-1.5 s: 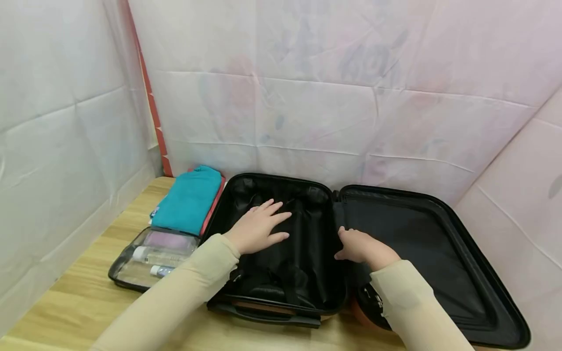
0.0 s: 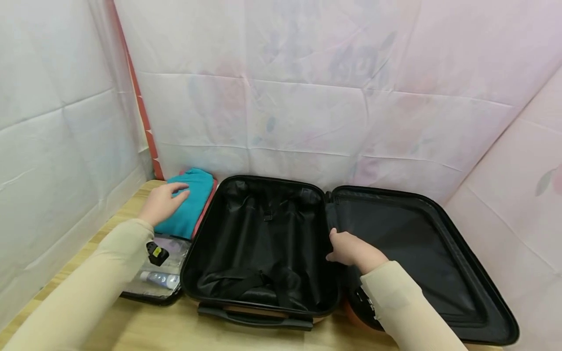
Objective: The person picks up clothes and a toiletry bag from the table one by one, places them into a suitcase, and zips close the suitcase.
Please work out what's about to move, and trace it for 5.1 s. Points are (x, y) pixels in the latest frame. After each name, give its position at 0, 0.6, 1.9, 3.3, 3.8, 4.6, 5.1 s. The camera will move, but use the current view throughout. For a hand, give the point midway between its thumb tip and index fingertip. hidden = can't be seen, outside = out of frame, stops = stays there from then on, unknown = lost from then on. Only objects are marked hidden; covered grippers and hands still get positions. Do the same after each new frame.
left hand: (195, 188) (171, 194) (157, 207) (156, 218) (154, 213) (157, 195) (157, 196)

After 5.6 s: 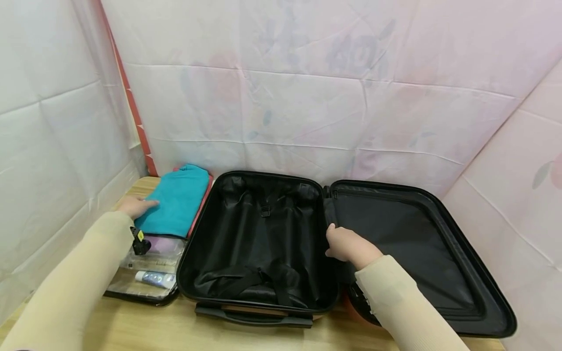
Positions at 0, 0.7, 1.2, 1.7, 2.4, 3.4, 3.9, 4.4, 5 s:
left hand: (153, 202) (156, 211) (156, 205) (160, 192) (159, 197) (160, 191) (157, 185) stops

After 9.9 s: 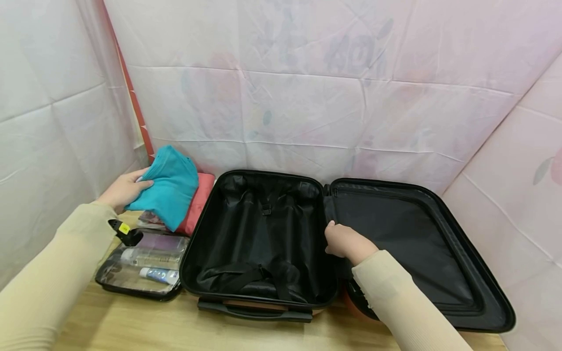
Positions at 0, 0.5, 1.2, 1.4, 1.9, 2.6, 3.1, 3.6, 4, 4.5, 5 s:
folded teal shirt: (169, 185) (169, 184) (170, 183) (170, 182) (170, 181) (173, 178) (173, 176) (177, 174) (179, 175) stops

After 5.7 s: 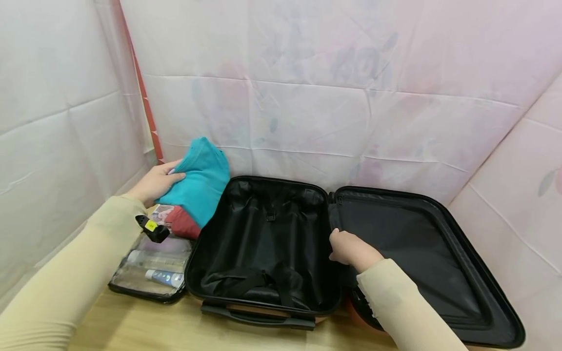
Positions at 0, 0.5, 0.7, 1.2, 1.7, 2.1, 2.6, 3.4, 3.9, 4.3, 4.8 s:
folded teal shirt: (200, 180) (205, 183) (208, 183) (213, 185) (219, 187) (226, 189) (231, 191) (240, 195) (244, 199) (249, 202) (250, 204)
left hand: (191, 164) (197, 166) (200, 167) (206, 167) (214, 171) (220, 173) (227, 175) (237, 178) (242, 182) (247, 185) (249, 187)

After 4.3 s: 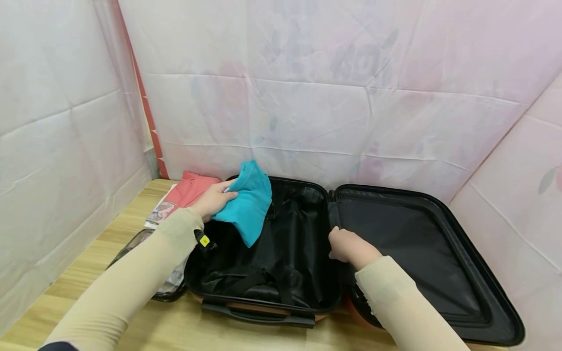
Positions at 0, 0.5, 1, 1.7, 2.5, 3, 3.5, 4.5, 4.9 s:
folded teal shirt: (248, 202) (249, 203) (252, 205) (255, 208) (251, 214) (248, 222) (247, 227) (246, 230) (248, 232)
left hand: (246, 185) (248, 186) (250, 188) (254, 192) (246, 201) (238, 208) (241, 222) (266, 217) (265, 207)

